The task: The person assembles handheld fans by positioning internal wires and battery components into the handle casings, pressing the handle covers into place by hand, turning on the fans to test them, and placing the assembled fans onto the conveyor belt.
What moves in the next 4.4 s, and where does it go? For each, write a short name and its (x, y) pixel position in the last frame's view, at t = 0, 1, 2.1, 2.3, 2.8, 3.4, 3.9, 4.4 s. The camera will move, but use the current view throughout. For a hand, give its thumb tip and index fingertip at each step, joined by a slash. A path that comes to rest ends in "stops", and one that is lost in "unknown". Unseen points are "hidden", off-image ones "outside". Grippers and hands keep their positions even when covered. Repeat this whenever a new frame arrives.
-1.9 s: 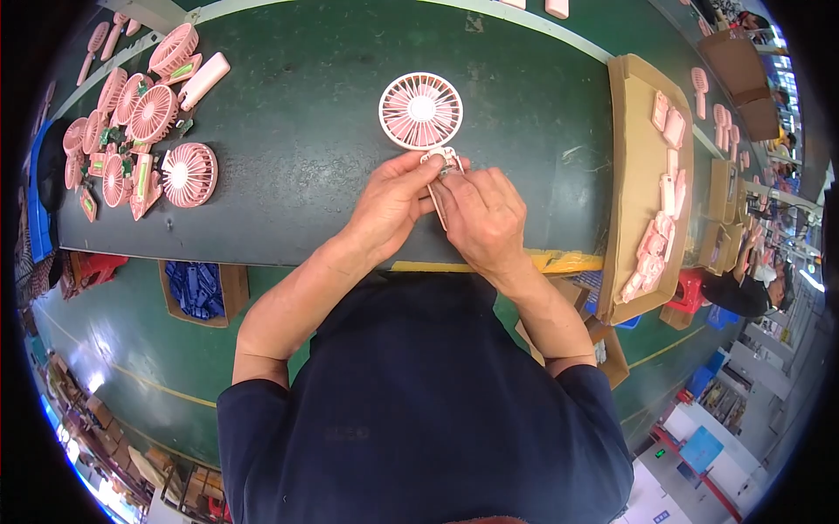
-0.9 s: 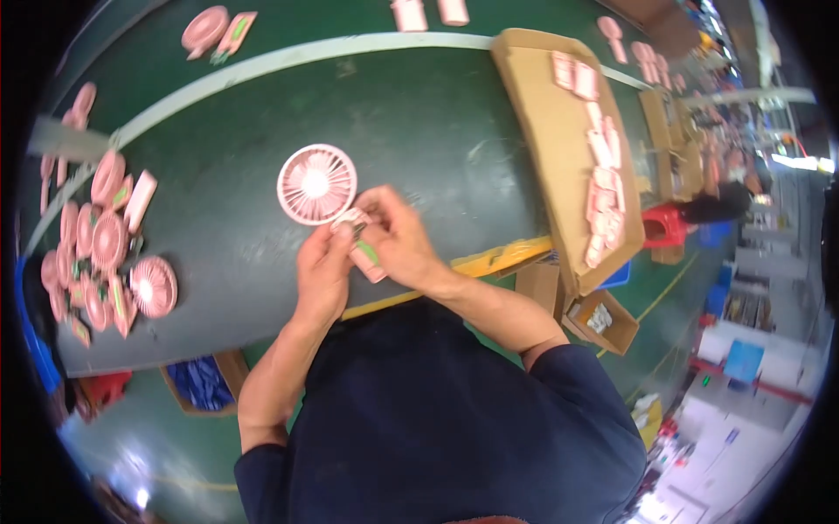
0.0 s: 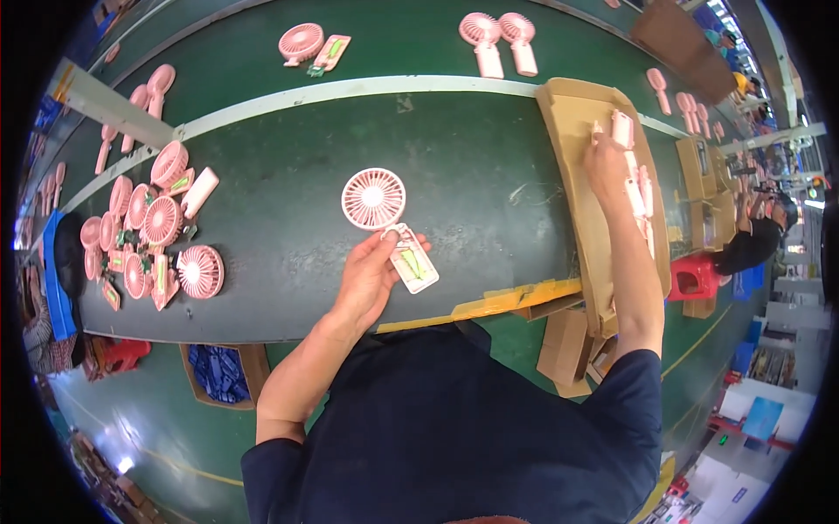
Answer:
pink handheld fan with battery handle: (387, 220) (400, 224) (398, 222) (398, 223) (400, 223) (401, 224) (407, 225) (407, 228)
pink handle cover with display window: (598, 131) (452, 202) (426, 253) (427, 254) (425, 253) (426, 263) (426, 267) (428, 272)
left hand: (390, 231)/(409, 231) (388, 233)/(424, 228) (388, 232)/(428, 226) (387, 232)/(428, 226) (397, 237)/(427, 230) (396, 241)/(422, 231) (400, 243)/(427, 233) (403, 250)/(427, 241)
right hand: (595, 145)/(597, 134) (455, 218)/(460, 190) (432, 266)/(437, 237) (432, 266)/(436, 237) (429, 267)/(430, 241) (427, 274)/(431, 268) (422, 279)/(421, 278) (422, 277)/(421, 275)

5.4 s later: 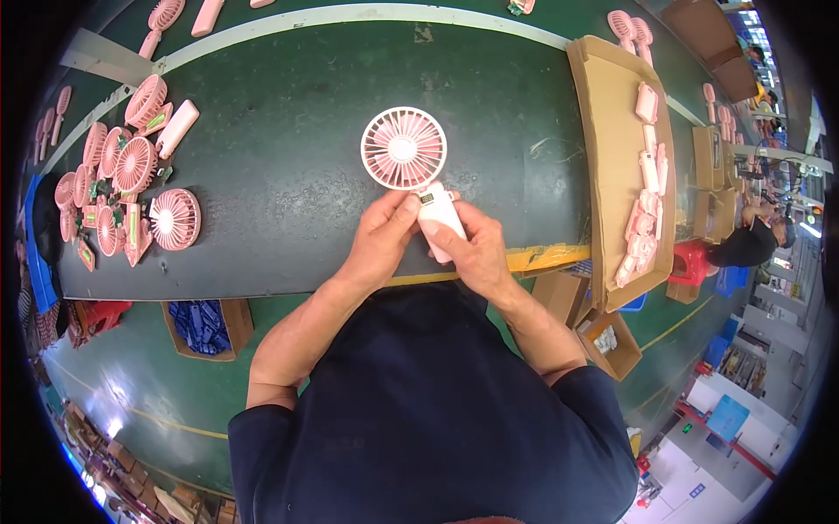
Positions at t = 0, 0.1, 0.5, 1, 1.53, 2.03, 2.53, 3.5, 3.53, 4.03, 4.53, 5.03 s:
pink handheld fan with battery handle: (416, 174) (408, 175) (392, 178) (360, 159) (362, 148) (383, 154) (426, 189) (432, 196) (433, 196) (436, 199) (436, 204) (440, 191)
pink handle cover with display window: (440, 221) (438, 219) (421, 224) (395, 201) (384, 198) (393, 206) (395, 234) (410, 218) (410, 218) (412, 218) (411, 220) (395, 205)
pink fan with open handle and loose circuit board: (522, 5) (522, 5) (522, 5) (522, 5) outside (194, 175) stops
left hand: (413, 196)/(438, 186) (407, 192)/(434, 179) (402, 190)/(423, 192) (374, 183)/(392, 166) (371, 182)/(381, 164) (382, 183)/(401, 173) (414, 234)/(426, 209) (423, 221)/(409, 174) (424, 219)/(409, 170) (415, 212)/(397, 151) (422, 219)/(401, 156) (426, 235)/(399, 152)
right hand: (426, 226)/(428, 223) (424, 228)/(431, 212) (409, 231)/(424, 200) (438, 149)/(438, 151) (532, 10)/outside (364, 60)/(367, 32) (443, 153)/(436, 135) (426, 185)/(449, 146) (426, 184)/(450, 146) (432, 181)/(457, 151) (435, 188)/(460, 152) (445, 171)/(459, 145)

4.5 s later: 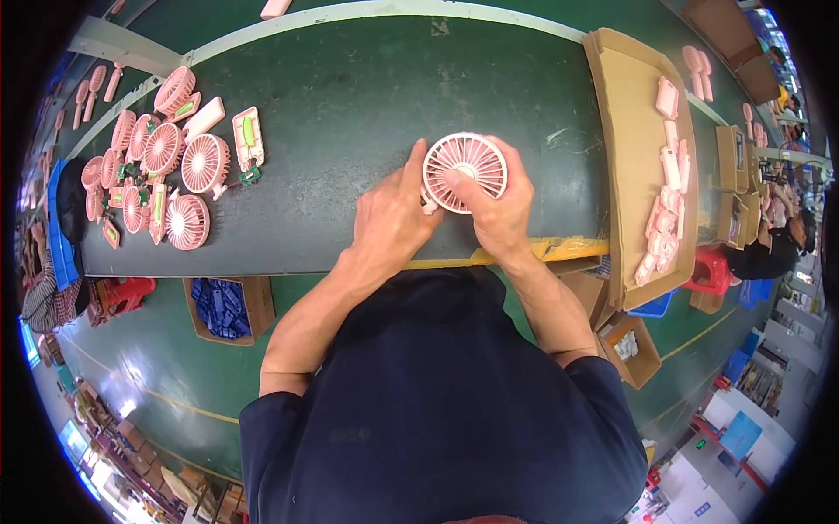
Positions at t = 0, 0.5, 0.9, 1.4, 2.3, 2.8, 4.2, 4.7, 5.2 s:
pink handheld fan with battery handle: (452, 190) (457, 178) (456, 166) (439, 178) (442, 176) (443, 176) (440, 176) (437, 177) (367, 146)
pink handle cover with display window: (429, 207) (413, 191) (364, 161) (364, 161) (364, 161) (364, 161) (364, 161) (364, 161) (430, 165)
left hand: (439, 206)/(419, 143) (441, 220)/(417, 139) (424, 179)/(424, 151) (438, 195)/(450, 199) (432, 185)/(452, 192) (435, 186)/(456, 194) (437, 191)/(453, 194) (435, 195)/(450, 193) (372, 171)/(393, 151)
right hand: (450, 173)/(476, 140) (461, 158)/(476, 134) (465, 146)/(473, 122) (460, 136)/(474, 107) (463, 203)/(458, 193) (461, 203)/(460, 196) (446, 199)/(445, 195) (446, 202)/(442, 195) (379, 192)/(369, 160)

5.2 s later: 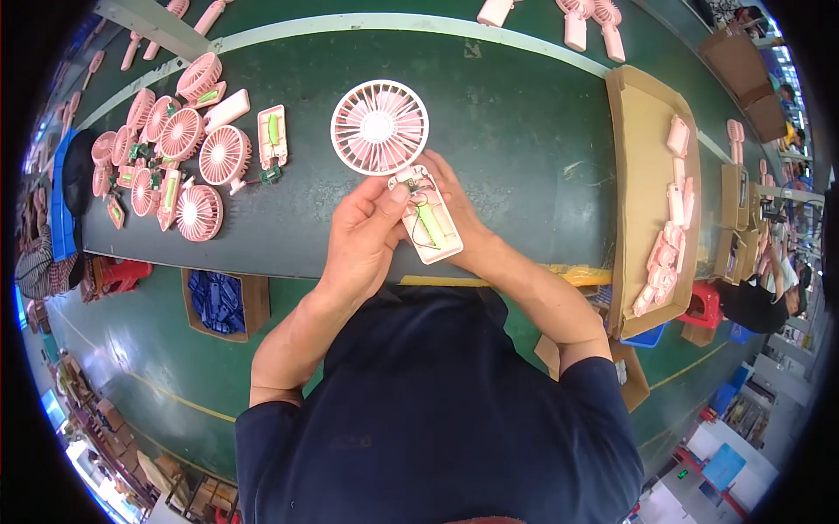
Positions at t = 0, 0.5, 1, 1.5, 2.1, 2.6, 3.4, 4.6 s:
pink handheld fan with battery handle: (396, 160) (424, 177) (438, 184) (441, 190) (432, 182) (442, 181) (442, 181) (452, 182)
pink handle cover with display window: (451, 184) (512, 197) (515, 190) (515, 190) (514, 198) (496, 214) (468, 212) (466, 227)
left hand: (400, 185)/(420, 168) (428, 193)/(446, 188) (443, 203)/(456, 195) (446, 211)/(458, 205) (438, 199)/(452, 191) (422, 184)/(463, 186) (425, 187)/(464, 186) (448, 207)/(465, 197)
right hand: (401, 206)/(392, 173) (493, 217)/(511, 180) (472, 200)/(471, 199) (471, 209)/(468, 199) (512, 204)/(532, 177) (494, 229)/(512, 202) (469, 224)/(479, 196) (469, 211)/(479, 231)

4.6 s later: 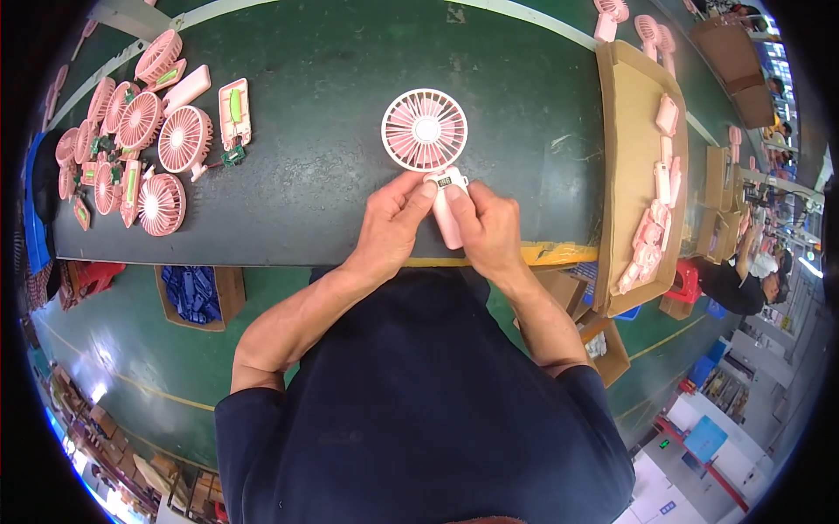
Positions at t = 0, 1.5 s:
right hand: (452, 189)/(463, 210) (447, 211)/(444, 198)

